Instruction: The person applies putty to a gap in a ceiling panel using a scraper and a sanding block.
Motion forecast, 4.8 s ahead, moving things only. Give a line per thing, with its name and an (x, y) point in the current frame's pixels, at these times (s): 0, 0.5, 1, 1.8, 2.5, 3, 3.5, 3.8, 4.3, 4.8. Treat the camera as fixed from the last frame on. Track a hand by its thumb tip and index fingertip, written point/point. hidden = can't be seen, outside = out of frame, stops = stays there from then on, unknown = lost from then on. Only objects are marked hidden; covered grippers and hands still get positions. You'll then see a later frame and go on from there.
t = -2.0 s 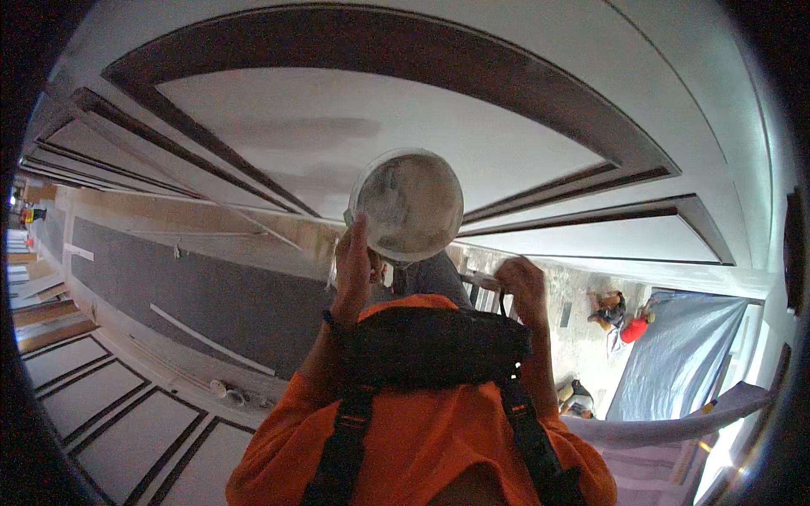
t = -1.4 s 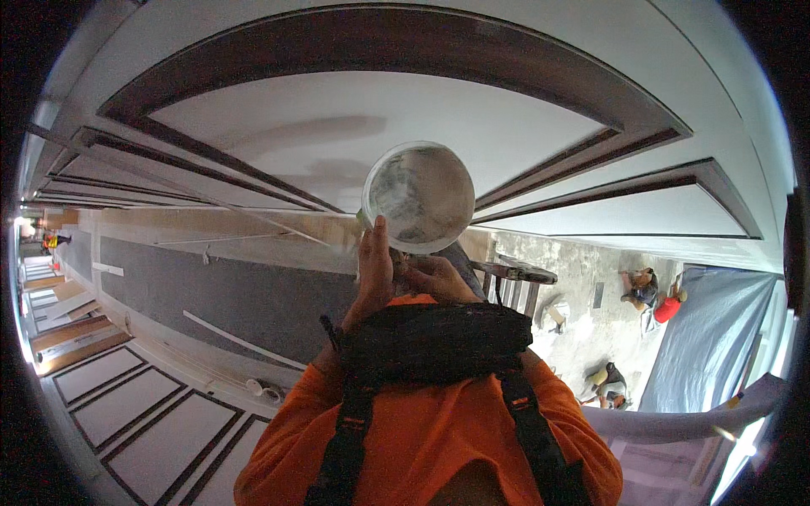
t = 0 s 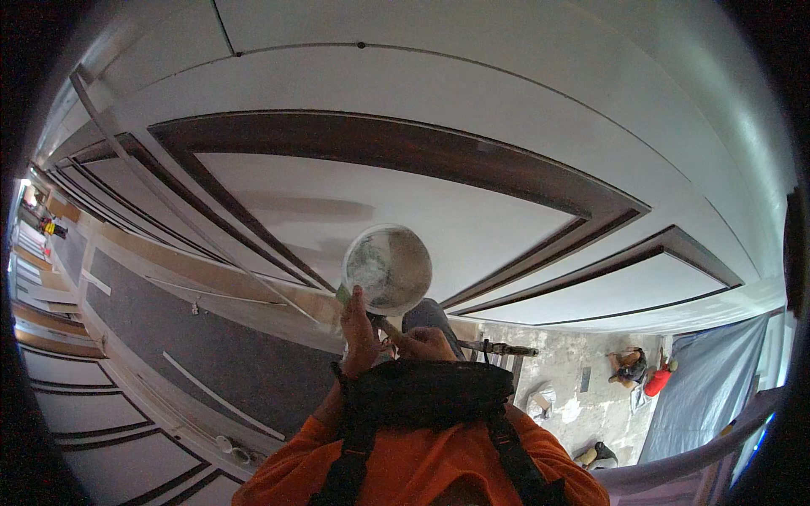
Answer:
round plastic putty tub: (387, 269) (332, 272) (349, 281) (347, 277) (348, 275) (350, 277) (368, 285) (330, 301) (310, 305) (322, 297)
wooden-handled metal putty knife: (385, 326) (472, 279) (484, 187) (458, 187) (447, 187) stops
flat green plastic scraper: (343, 295) (292, 302) (306, 307) (306, 303) (307, 303) (355, 295) (401, 287) (427, 282) (431, 287) (444, 295)
left hand: (360, 295)/(363, 286) (302, 295)/(308, 287) (317, 304)/(323, 293) (316, 298)/(321, 291) (316, 297)/(322, 290) (318, 302)/(328, 291) (327, 305)/(343, 295) (288, 314)/(302, 304) (274, 322)/(294, 298) (293, 326)/(312, 304)
right hand: (396, 338)/(401, 349) (493, 301)/(486, 301) (522, 224)/(509, 228) (471, 226)/(452, 233) (458, 209)/(431, 210) (411, 312)/(407, 304) (395, 323)/(391, 320) (452, 297)/(450, 291) (455, 280)/(446, 280) (449, 288)/(443, 282)

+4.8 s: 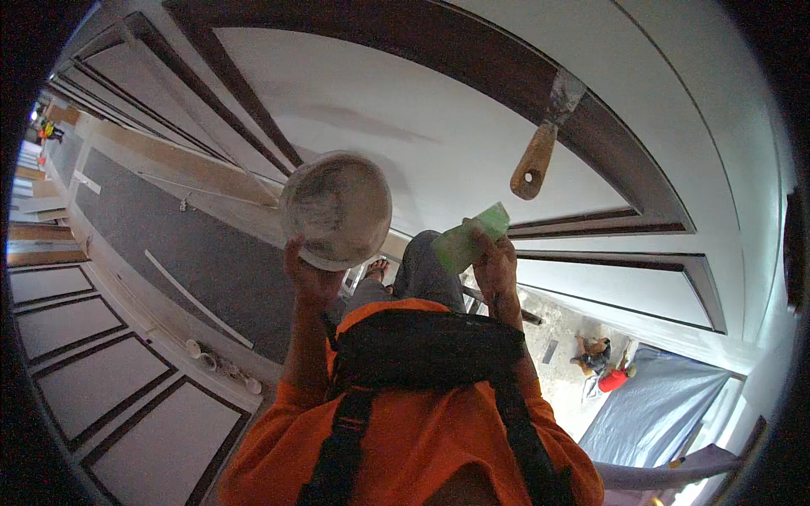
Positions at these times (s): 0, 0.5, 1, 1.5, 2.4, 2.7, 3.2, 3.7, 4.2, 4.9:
round plastic putty tub: (335, 210) (330, 213) (347, 213) (372, 210) (373, 210) (380, 209) (382, 212) (380, 215) (343, 215) (324, 215)
flat green plastic scraper: (471, 238) (459, 241) (471, 217) (448, 231) (411, 229) (432, 233) (417, 230) (402, 227) (400, 211) (385, 188)
left hand: (297, 238)/(321, 215) (296, 237)/(316, 215) (298, 238)/(333, 215) (345, 243)/(346, 226) (352, 229)/(354, 216) (341, 219)/(353, 216) (336, 207)/(367, 222) (346, 206)/(370, 225) (304, 221)/(332, 227) (283, 233)/(310, 222)
right hand: (479, 233)/(473, 224) (463, 258)/(463, 243) (476, 222)/(471, 221) (444, 239)/(440, 224) (427, 240)/(425, 228) (427, 245)/(422, 231) (422, 245)/(416, 232) (412, 242)/(410, 231) (402, 221)/(403, 210) (383, 189)/(371, 188)

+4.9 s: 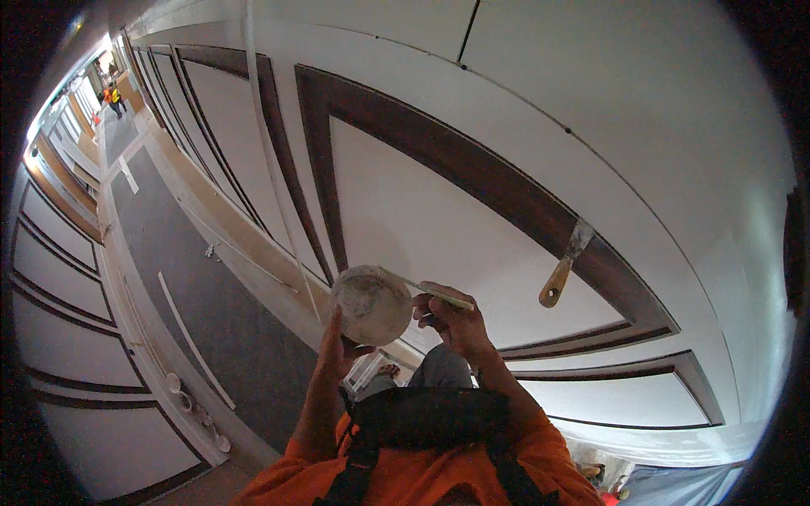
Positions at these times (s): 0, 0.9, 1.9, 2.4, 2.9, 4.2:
round plastic putty tub: (371, 305) (395, 275) (392, 280) (392, 277) (391, 280) (400, 281)
flat green plastic scraper: (437, 292) (638, 38) outside outside outside outside
left hand: (335, 308)/(355, 308) (354, 279)/(373, 279) (352, 283)/(369, 283) (353, 282)/(372, 279) (351, 282)/(370, 283) (361, 281)/(379, 280)
right hand: (436, 292)/(424, 290) (662, 83)/(651, 16) (625, 19)/outside outside (630, 2)/outside (643, 18)/outside

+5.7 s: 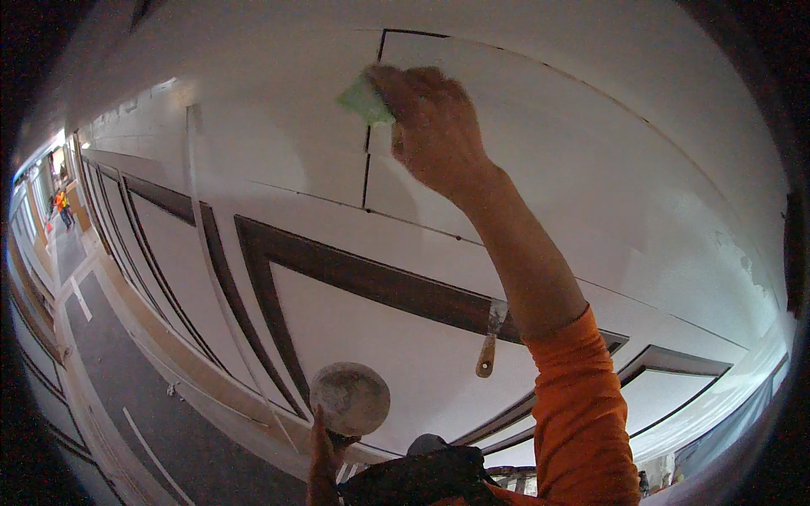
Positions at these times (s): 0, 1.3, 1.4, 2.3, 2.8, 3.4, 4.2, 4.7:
round plastic putty tub: (349, 398) (373, 394) (372, 396) (365, 396) (370, 399) (372, 403) (367, 401) (342, 406)
flat green plastic scraper: (366, 99) (406, 400) (404, 400) (396, 405) (387, 401) (389, 404) (384, 403) (371, 409)
left hand: (317, 407)/(332, 405) (324, 385)/(351, 392) (324, 386)/(352, 394) (320, 390)/(343, 399) (328, 392)/(349, 404) (335, 393)/(352, 407) (341, 397)/(351, 408) (310, 412)/(332, 412)
right hand: (398, 113)/(381, 78) (409, 416)/(404, 409) (407, 416)/(403, 409) (400, 417)/(395, 411) (388, 413)/(378, 407) (395, 420)/(388, 411) (387, 412)/(381, 402) (379, 413)/(372, 397)

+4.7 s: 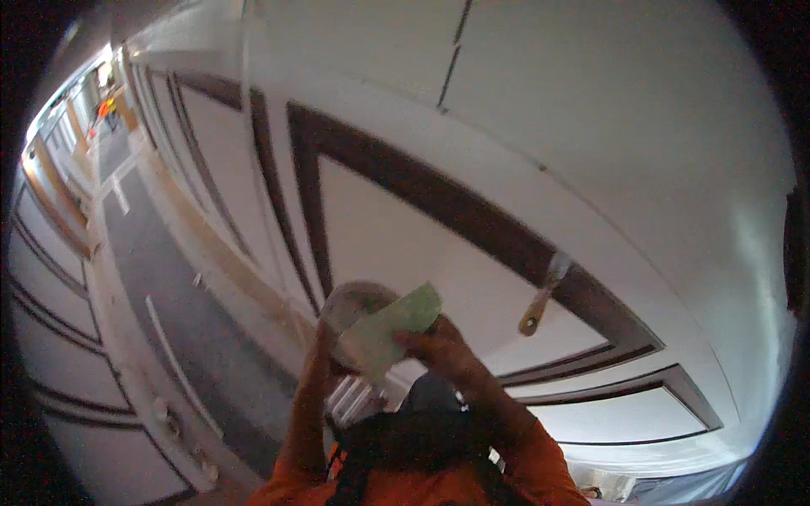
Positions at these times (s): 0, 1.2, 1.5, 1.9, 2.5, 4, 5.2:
round plastic putty tub: (359, 319) (378, 320) (379, 319) (376, 318) (376, 321) (389, 279) (394, 283)
flat green plastic scraper: (390, 330) outside outside outside (478, 6) outside outside
left hand: (324, 319)/(348, 323) (334, 314)/(355, 318) (334, 313)/(354, 316) (332, 312)/(353, 315) (333, 316)/(350, 314) (328, 281)/(360, 271) (334, 282)/(364, 276)
right hand: (398, 337)/(394, 317) (544, 4)/outside (544, 1)/outside (554, 16)/outside (514, 21)/outside outside (552, 3)/outside

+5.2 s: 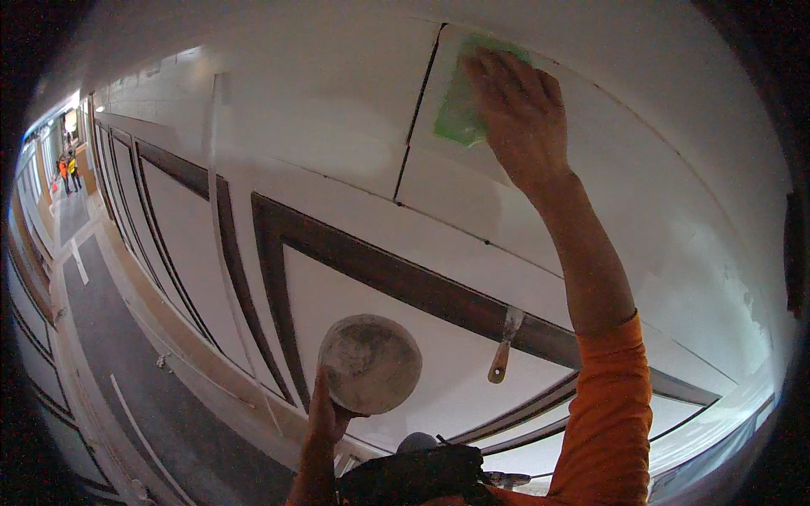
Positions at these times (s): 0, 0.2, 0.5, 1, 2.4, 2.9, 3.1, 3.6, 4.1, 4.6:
round plastic putty tub: (370, 364) (371, 366) (368, 367) (362, 369) (373, 381) (365, 378) (367, 376) (380, 386) (382, 385) (366, 383)
flat green plastic scraper: (475, 90) (485, 90) (446, 101) (453, 149) (408, 394) (405, 392) (415, 377) (401, 391) (408, 400) (405, 383)
left hand: (315, 370)/(339, 360) (317, 370)/(340, 361) (316, 375)/(337, 365) (313, 376)/(332, 367) (345, 385)/(352, 388) (325, 381)/(347, 385) (317, 380)/(346, 379) (339, 393)/(344, 391) (344, 383)/(360, 392) (328, 381)/(350, 387)
right hand: (489, 99)/(471, 64) (495, 109)/(476, 72) (470, 114)/(441, 78) (460, 185)/(448, 146) (418, 412)/(412, 406) (416, 403)/(406, 390) (423, 398)/(420, 382) (421, 406)/(405, 390) (423, 411)/(409, 395) (412, 396)/(407, 386)

